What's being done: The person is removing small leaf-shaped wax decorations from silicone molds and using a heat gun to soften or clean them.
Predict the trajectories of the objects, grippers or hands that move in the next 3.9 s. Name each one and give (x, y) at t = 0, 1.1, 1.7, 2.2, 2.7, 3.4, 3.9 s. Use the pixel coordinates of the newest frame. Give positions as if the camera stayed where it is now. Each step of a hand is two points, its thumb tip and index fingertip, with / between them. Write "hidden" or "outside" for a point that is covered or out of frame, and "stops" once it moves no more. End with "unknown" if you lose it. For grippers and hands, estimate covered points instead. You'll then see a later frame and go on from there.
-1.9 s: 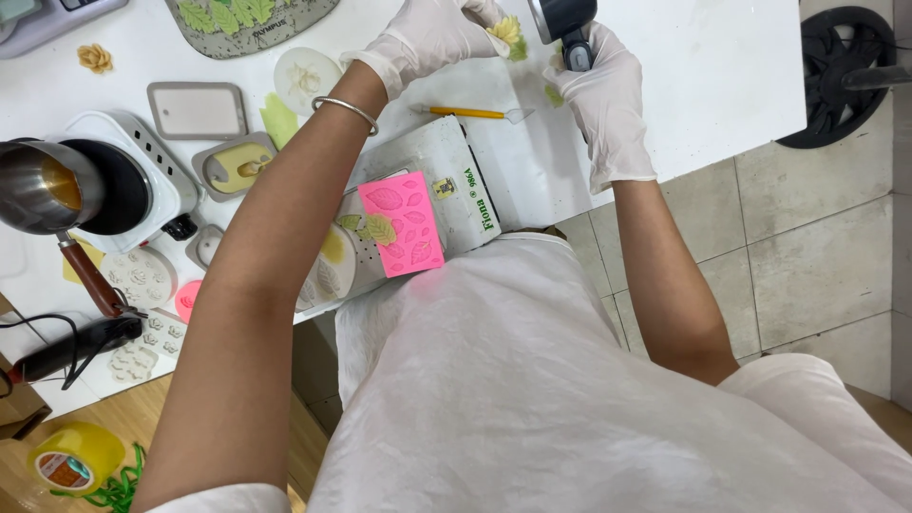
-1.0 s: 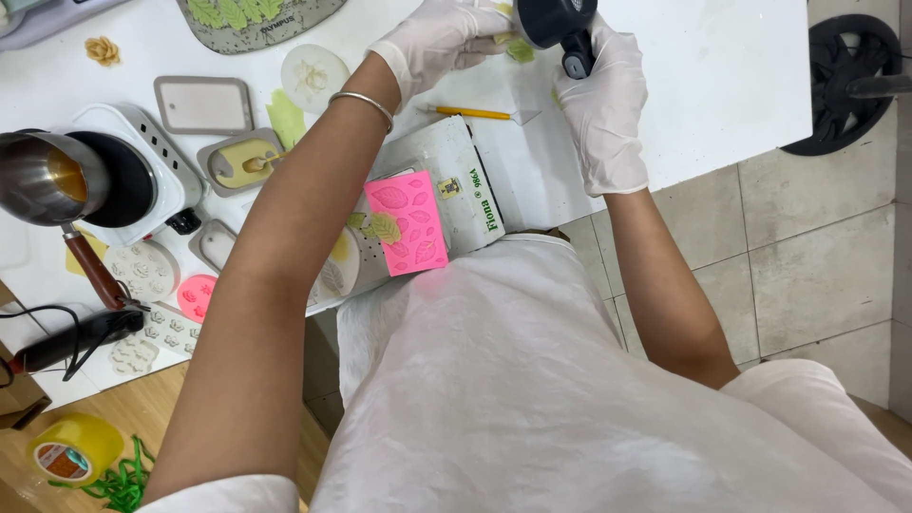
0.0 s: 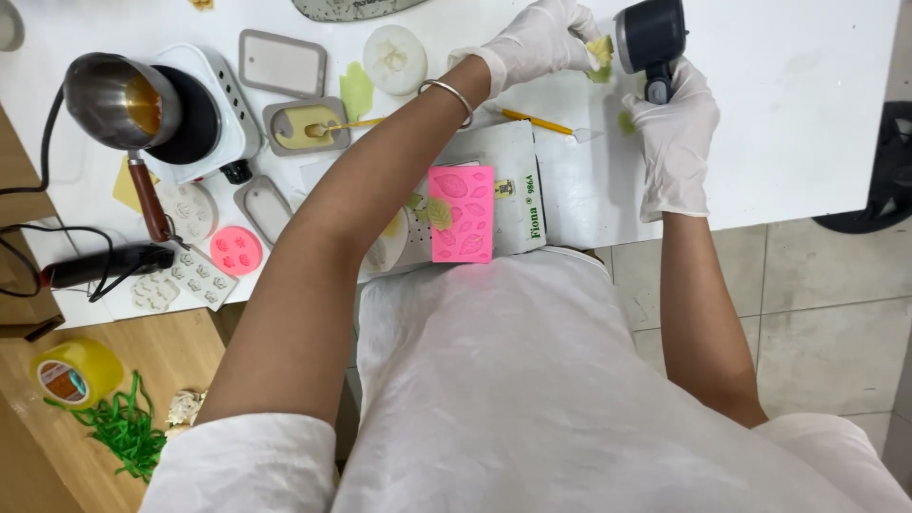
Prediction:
black handheld blower (heat gun): (654, 54) (647, 47) (635, 57) (649, 48) (624, 60) (634, 58) (610, 71)
yellow wax leaf: (600, 50) (598, 46) (583, 58) (588, 52) (585, 58) (580, 67) hidden
left hand: (594, 66)/(594, 52) (601, 58)/(589, 61) (555, 74)/(598, 53) (549, 67)/(585, 52) (547, 71)/(582, 62) (555, 74)/(582, 57) (572, 64)/(573, 61)
right hand: (628, 95)/(657, 57) (624, 86)/(655, 43) (634, 91)/(649, 42) (628, 86)/(654, 47) (625, 96)/(633, 72) (615, 98)/(643, 52) (616, 107)/(624, 69)

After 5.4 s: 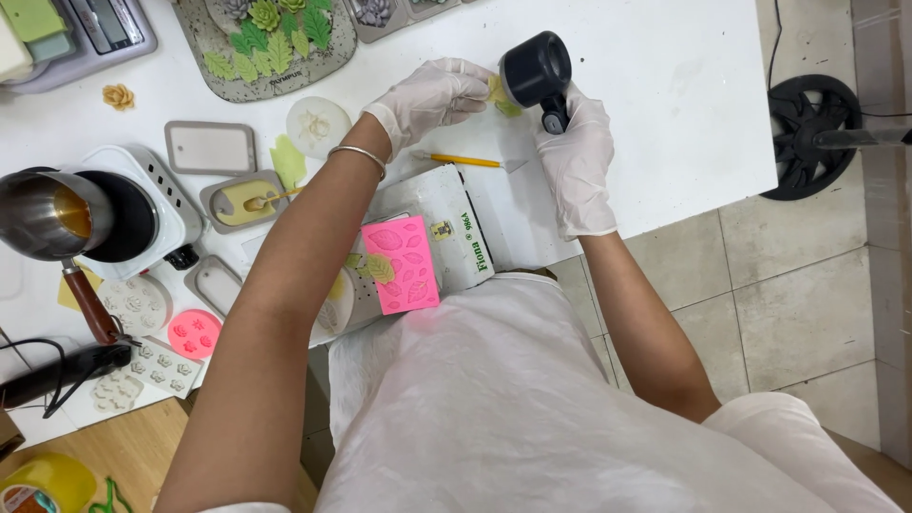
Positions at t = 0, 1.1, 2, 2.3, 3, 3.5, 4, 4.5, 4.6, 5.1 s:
right hand: (542, 125)/(552, 87) (531, 131)/(543, 117) (543, 113)/(547, 69) (541, 112)/(554, 72) (535, 118)/(546, 79) (534, 116)/(553, 80) (540, 111)/(545, 82) (533, 115)/(545, 95) (533, 116)/(546, 97) (541, 111)/(544, 70)

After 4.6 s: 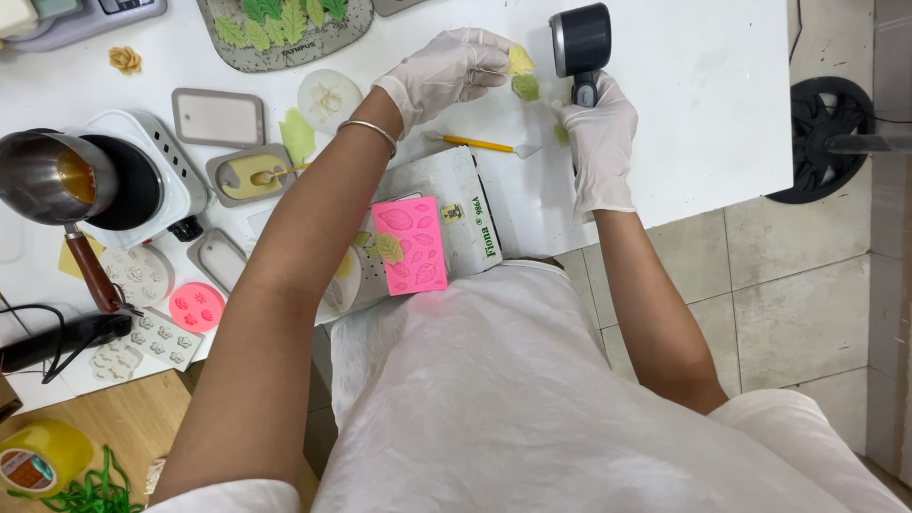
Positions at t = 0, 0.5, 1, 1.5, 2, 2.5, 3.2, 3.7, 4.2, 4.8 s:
black handheld blower (heat gun): (583, 63) (560, 60) (558, 63) (567, 60) (569, 59) (591, 66) (600, 103) (577, 209) (528, 222) (256, 339)
yellow wax leaf: (520, 60) (514, 62) (513, 63) (517, 58) (518, 57) (506, 72) (478, 65) (478, 65) (478, 65) hidden
white silicone leaf mold: (343, 281) (343, 281) (343, 281) (343, 281) (343, 281) (343, 281) (343, 281) (343, 281) (274, 259) (268, 263)
yellow wax leaf: (345, 264) (345, 264) (345, 264) (345, 264) (345, 264) (345, 264) (345, 264) (345, 264) (345, 264) (305, 232)
left hand: (504, 61)/(512, 54) (503, 60)/(511, 53) (503, 60)/(512, 52) (505, 60)/(511, 52) (504, 57)/(511, 50) (496, 67)/(500, 61) (448, 71)/(442, 42) (221, 239)/(201, 209) (234, 249)/(234, 264) (202, 253)/(245, 226)
right hand: (554, 101)/(569, 82) (564, 96)/(571, 52) (557, 103)/(571, 63) (560, 101)/(573, 69) (555, 96)/(575, 60) (579, 103)/(594, 74) (580, 128)/(595, 106) (596, 181)/(611, 171) (585, 178)/(607, 171) (508, 181)/(541, 137)

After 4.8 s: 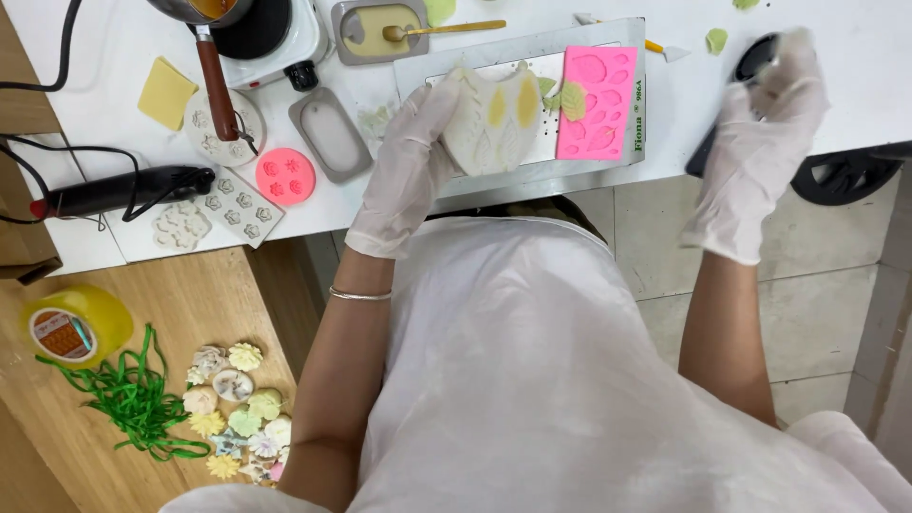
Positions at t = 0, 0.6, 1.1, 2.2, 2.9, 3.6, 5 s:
white silicone leaf mold: (489, 121) (487, 102) (488, 108) (478, 119) (481, 121) (485, 118) (487, 116)
yellow wax leaf: (526, 100) (534, 80) (543, 83) (536, 100) (539, 108) (543, 97) (532, 94)
left hand: (442, 86)/(471, 78) (495, 130)/(473, 66) (510, 163)/(480, 66) (505, 178)/(475, 81) (505, 181)/(481, 85) (508, 176)/(491, 80) (510, 164)/(487, 89)
right hand: (723, 94)/(789, 47) (510, 131)/(583, 5) (509, 136)/(570, 52) (508, 164)/(580, 54) (522, 167)/(576, 144) (537, 131)/(553, 85) (531, 126)/(531, 79)

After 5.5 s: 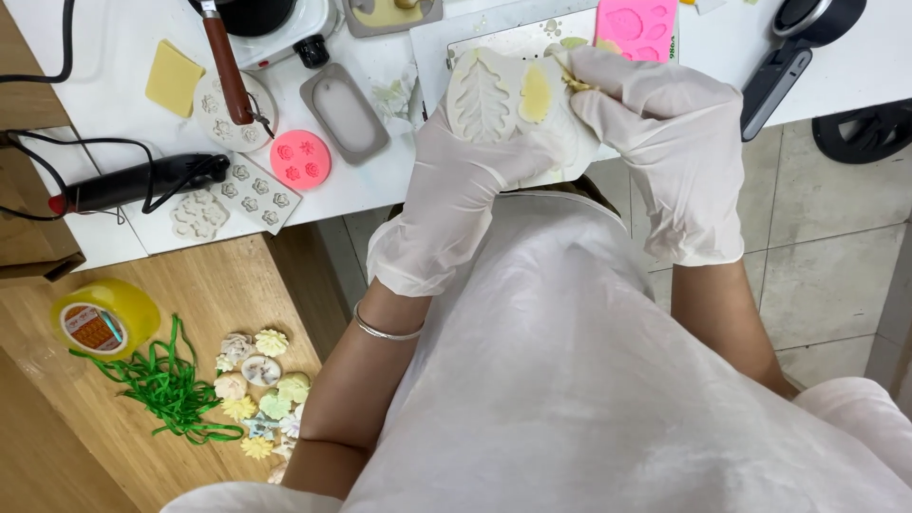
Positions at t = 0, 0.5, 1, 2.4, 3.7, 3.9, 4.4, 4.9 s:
white silicone leaf mold: (522, 105) (524, 113) (523, 114) (516, 140) (464, 62) stops
yellow wax leaf: (574, 80) (573, 91) (573, 94) (594, 89) (676, 70) (688, 79) (707, 79) outside
left hand: (548, 152)/(520, 64) (550, 159)/(528, 78) (549, 153)/(529, 81) (529, 167)/(522, 108) (678, 95)/(706, 30) (693, 99)/(722, 40) (700, 95)/(729, 43) (795, 57)/(794, 30)
right hand: (578, 99)/(581, 62) (588, 95)/(582, 81) (587, 88)/(577, 80) (626, 61)/(600, 74) (729, 62)/(653, 39) (740, 77)/(662, 46) (751, 65)/(660, 53) outside

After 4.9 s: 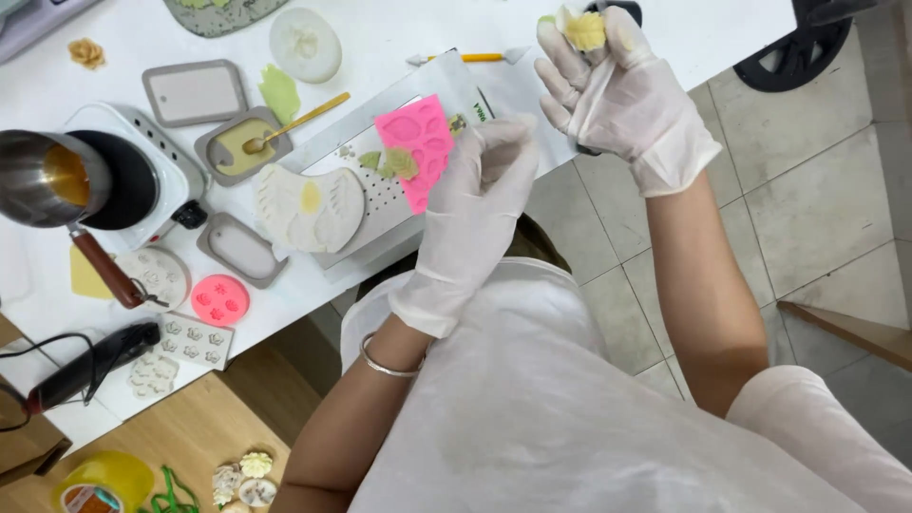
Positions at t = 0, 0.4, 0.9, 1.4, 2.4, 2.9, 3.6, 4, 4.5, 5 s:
black handheld blower (heat gun): (621, 14) (621, 14) (622, 18) (595, 45) (692, 69) (440, 113) (362, 85) (364, 76) (376, 60) (388, 56)
yellow wax leaf: (584, 30) (564, 1) outside (565, 4) outside (503, 12) (451, 53) (441, 74) (453, 60) (470, 47)
left hand: (521, 141)/(516, 114) outside (648, 59)/(621, 61) (602, 84)/(606, 93) (686, 112)/(653, 86) (448, 156)/(442, 134) (342, 124)/(364, 121) (331, 104)/(354, 126) (347, 83)/(368, 106) (366, 70)/(385, 95)
right hand: (624, 14)/(577, 25) outside (608, 11)/outside (583, 19)/outside outside outside/(522, 8) (487, 0)/(431, 40) (483, 1)/(424, 53) outside/(438, 45) (487, 10)/(459, 26)

